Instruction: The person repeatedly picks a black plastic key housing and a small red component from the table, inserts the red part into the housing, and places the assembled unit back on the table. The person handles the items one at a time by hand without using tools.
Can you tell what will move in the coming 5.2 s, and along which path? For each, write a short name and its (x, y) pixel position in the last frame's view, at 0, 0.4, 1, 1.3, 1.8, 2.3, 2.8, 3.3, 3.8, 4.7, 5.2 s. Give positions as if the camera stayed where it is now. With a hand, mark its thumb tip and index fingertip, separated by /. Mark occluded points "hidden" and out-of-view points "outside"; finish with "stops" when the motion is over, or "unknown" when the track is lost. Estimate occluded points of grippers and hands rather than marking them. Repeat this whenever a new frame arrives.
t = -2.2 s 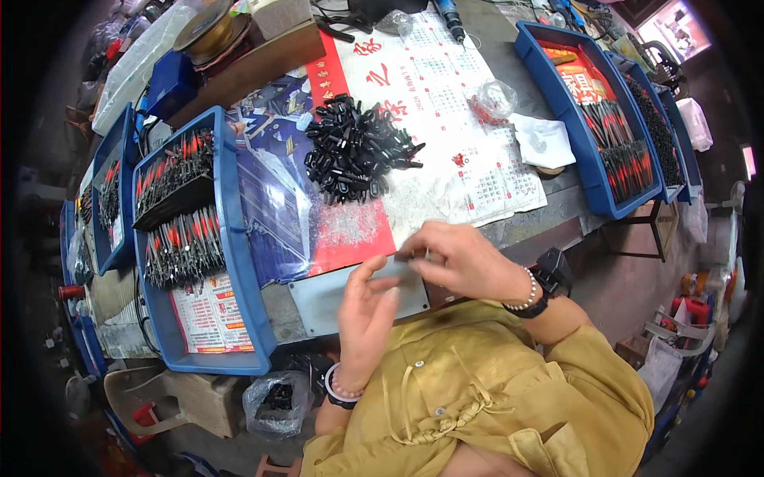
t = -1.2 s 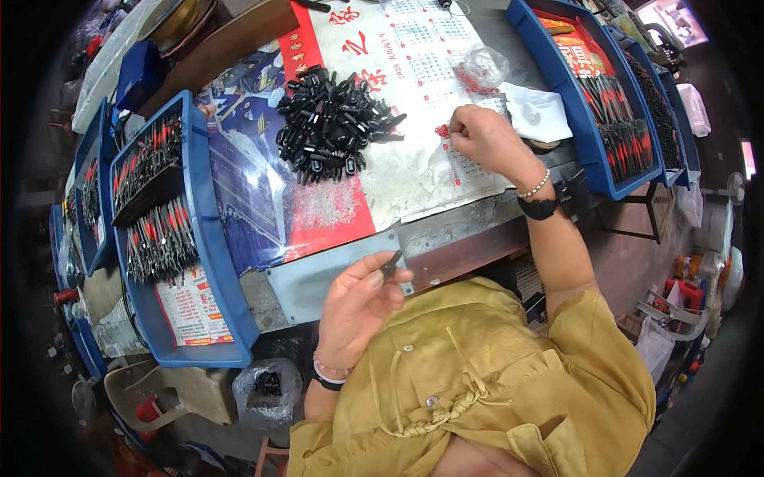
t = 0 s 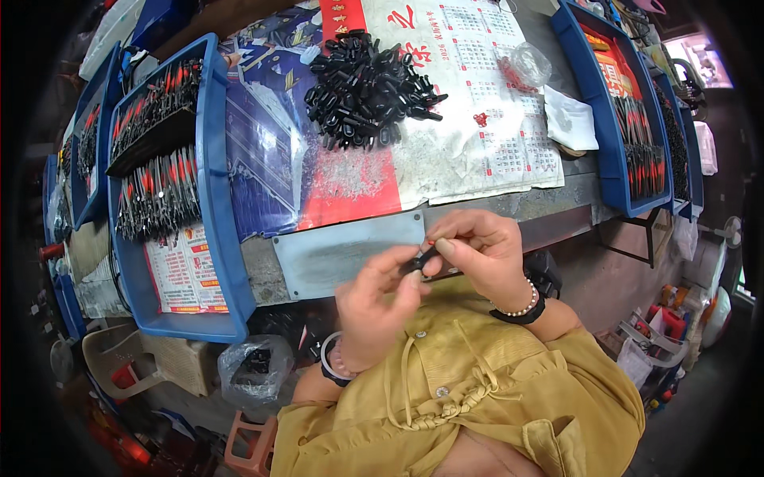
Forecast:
black plastic key housing: (420, 260) (423, 273) (419, 273) (413, 263) (410, 260) (388, 258) hidden hidden hidden hidden hidden
black plastic key housing: (429, 116) (429, 116) (429, 116) (429, 116) (429, 116) (423, 114) (428, 210) (433, 256) (410, 255) (418, 234) (416, 234)
left hand: (407, 270)/(406, 245) (418, 284)/(410, 264) (420, 288)/(412, 259) (409, 278)/(399, 256) (407, 276)/(395, 253) (382, 264)/(392, 235) (369, 259)/(377, 250) (431, 265)/(433, 246) (406, 266)/(411, 247) (413, 244)/(417, 229) (409, 245)/(419, 232)
right hand: (440, 243)/(433, 236) (443, 261)/(438, 249) (431, 270)/(433, 259) (421, 267)/(425, 259) (426, 264)/(425, 256) (440, 139)/(442, 127) (441, 216)/(437, 197) (441, 256)/(435, 247) (494, 132)/(490, 127) (497, 112)/(493, 105) (488, 119)/(491, 116)

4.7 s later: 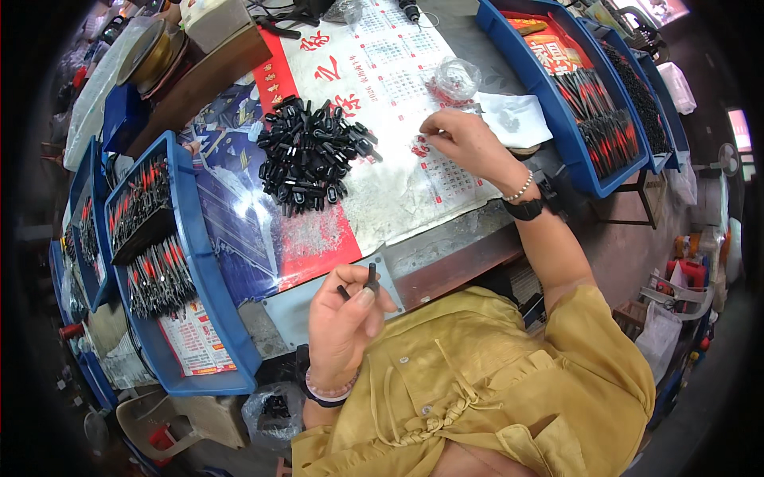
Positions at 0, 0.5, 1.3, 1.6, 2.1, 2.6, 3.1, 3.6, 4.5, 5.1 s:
black plastic key housing: (371, 279) (370, 279) (384, 273) (381, 283) (385, 293) (369, 293) (365, 289) (368, 291) hidden hidden
black plastic key housing: hidden hidden (368, 154) (368, 154) (368, 154) (368, 154) (368, 154) (368, 154) (372, 148) (392, 285)
small red ring: hidden hidden hidden hidden (389, 278) (377, 282) (373, 278) (378, 289) hidden hidden
left hand: (366, 291)/(370, 275) (367, 289)/(376, 276) (387, 289)/(380, 275) (388, 296)/(380, 282) (397, 303)/(381, 280) (381, 306)/(366, 281) (378, 303)/(359, 277) (387, 302)/(357, 281) (343, 283)/(357, 289) (391, 294)/(384, 266)
right hand: (436, 137)/(432, 130) (427, 147)/(431, 142) (395, 250)/(389, 250) (399, 266)/(389, 262) (399, 285)/(394, 276) (387, 290)/(382, 279) (389, 282)/(382, 272) (393, 278)/(385, 272) (379, 153)/(388, 144) (417, 286)/(415, 277)

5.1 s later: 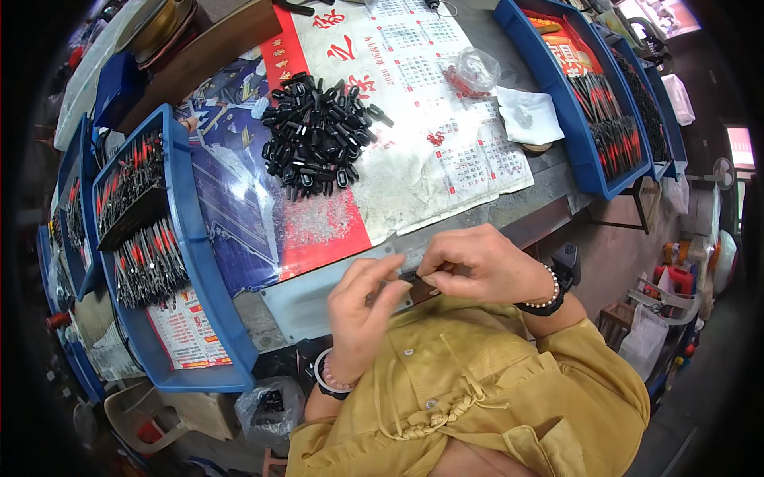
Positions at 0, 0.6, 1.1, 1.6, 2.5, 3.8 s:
black plastic key housing: (409, 278) (387, 283) (393, 276) (387, 276) (391, 292) (380, 282)
small red ring: hidden hidden (440, 137) (387, 253) (391, 276) (384, 283)
left hand: (402, 286)/(397, 257) (385, 288)/(391, 280) (392, 289)/(397, 274) (389, 291)/(380, 277) (393, 301)/(383, 279) (382, 293)/(374, 273)
right hand: (433, 279)/(431, 269) (436, 135)/(447, 133) (448, 144)/(444, 138) (394, 248)/(388, 248) (407, 278)/(398, 270) (401, 269)/(398, 259)

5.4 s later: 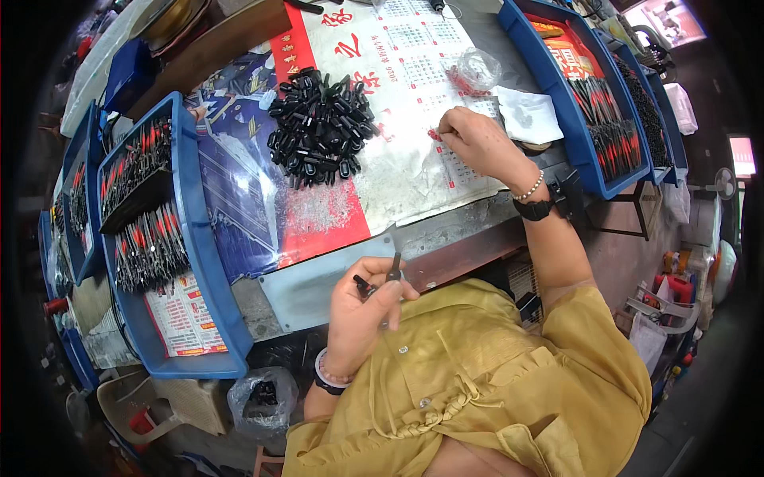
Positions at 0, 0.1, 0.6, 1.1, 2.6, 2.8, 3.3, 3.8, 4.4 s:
black plastic key housing: (394, 268) (395, 269) (398, 265) (400, 275) (391, 278) (391, 277) (355, 274) hidden hidden
black plastic key housing: hidden hidden hidden hidden hidden hidden hidden (398, 139) (399, 269)
small red ring: hidden hidden (411, 222) (399, 256) (388, 280) (387, 280) hidden hidden hidden
left hand: (396, 284)/(398, 269) (396, 284)/(399, 270) (400, 279)/(396, 264) (402, 290)/(390, 277) (395, 294)/(375, 275) (389, 289)/(378, 270) (352, 279)/(364, 270) (349, 279)/(366, 281) (393, 276)/(401, 264)
right hand: (445, 135)/(451, 133) (446, 137)/(455, 135) (425, 217)/(417, 214) (408, 254)/(397, 252) (405, 284)/(401, 277) (407, 277)/(402, 268) (381, 90)/(367, 82) (410, 154)/(404, 139) (419, 276)/(414, 253)

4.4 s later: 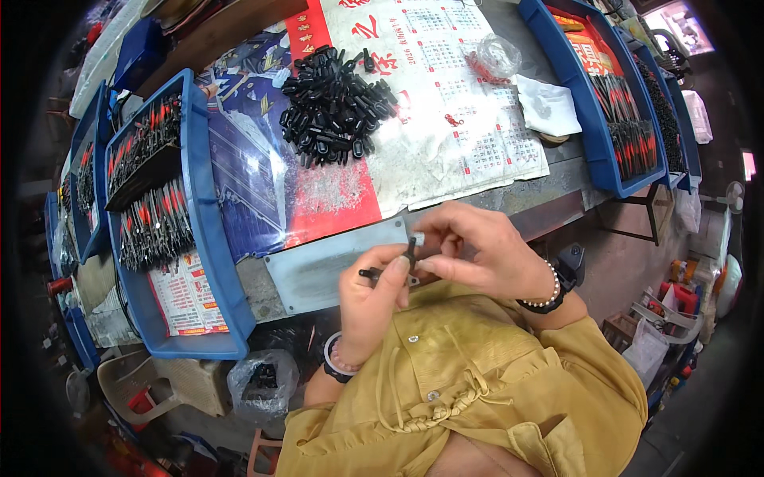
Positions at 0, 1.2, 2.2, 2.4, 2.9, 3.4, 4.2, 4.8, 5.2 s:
black plastic key housing: (409, 254) (417, 255) (409, 265) (409, 266) (403, 261) (391, 255) hidden hidden hidden
black plastic key housing: (368, 61) (368, 61) (368, 61) (368, 61) (368, 61) (368, 61) (361, 62) (404, 241) (403, 251)
small red ring: hidden (415, 227) (412, 261) (411, 264) (405, 258) (390, 261) hidden hidden hidden
left hand: (403, 261)/(412, 249) (407, 266)/(410, 254) (410, 282)/(402, 258) (405, 282)/(396, 261) (399, 279)/(389, 261) (384, 266)/(380, 250) (333, 269)/(352, 281) (404, 256)/(402, 243) (399, 262)/(402, 258)
right hand: (430, 262)/(426, 238) (427, 224)/(420, 219) (418, 271)/(421, 262) (422, 268)/(421, 258) (422, 264)/(418, 256) (406, 264)/(401, 255) (375, 67)/(385, 56) (403, 244)/(413, 245) (462, 127)/(466, 122)

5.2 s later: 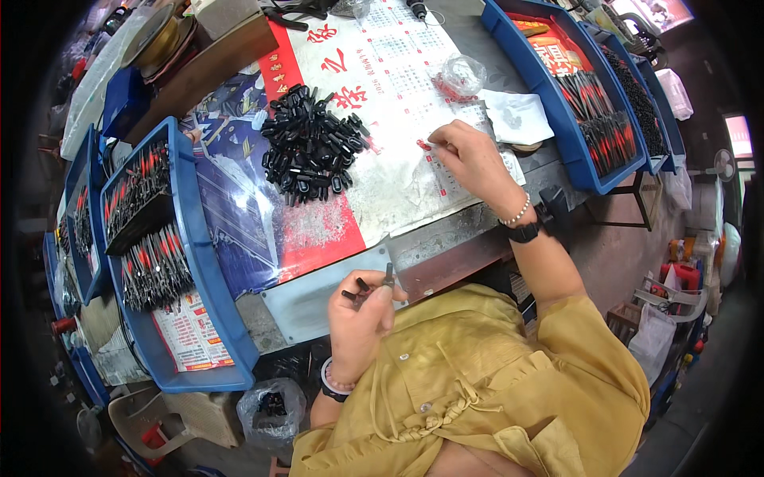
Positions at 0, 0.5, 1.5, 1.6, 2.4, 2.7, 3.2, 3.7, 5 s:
black plastic key housing: (388, 277) (400, 282) (393, 287) (390, 290) (390, 297) (383, 293) (385, 294) (381, 288) hidden
small red ring: hidden (441, 152) (395, 264) (396, 270) (395, 290) (389, 286) (389, 292) (384, 289) hidden
left hand: (385, 287)/(388, 283) (401, 296)/(384, 291) (399, 304)/(392, 292) (398, 305)/(391, 292) (404, 311)/(385, 292) (399, 310)/(376, 281) (399, 308)/(380, 293) (387, 303)/(376, 285) (353, 294)/(361, 283)
right hand: (434, 150)/(438, 144) (443, 149)/(448, 148) (400, 263)/(398, 261) (403, 268)/(397, 265) (404, 294)/(405, 291) (407, 285)/(403, 277) (404, 297)/(400, 290) (398, 286)/(393, 282) (396, 167)/(385, 153)

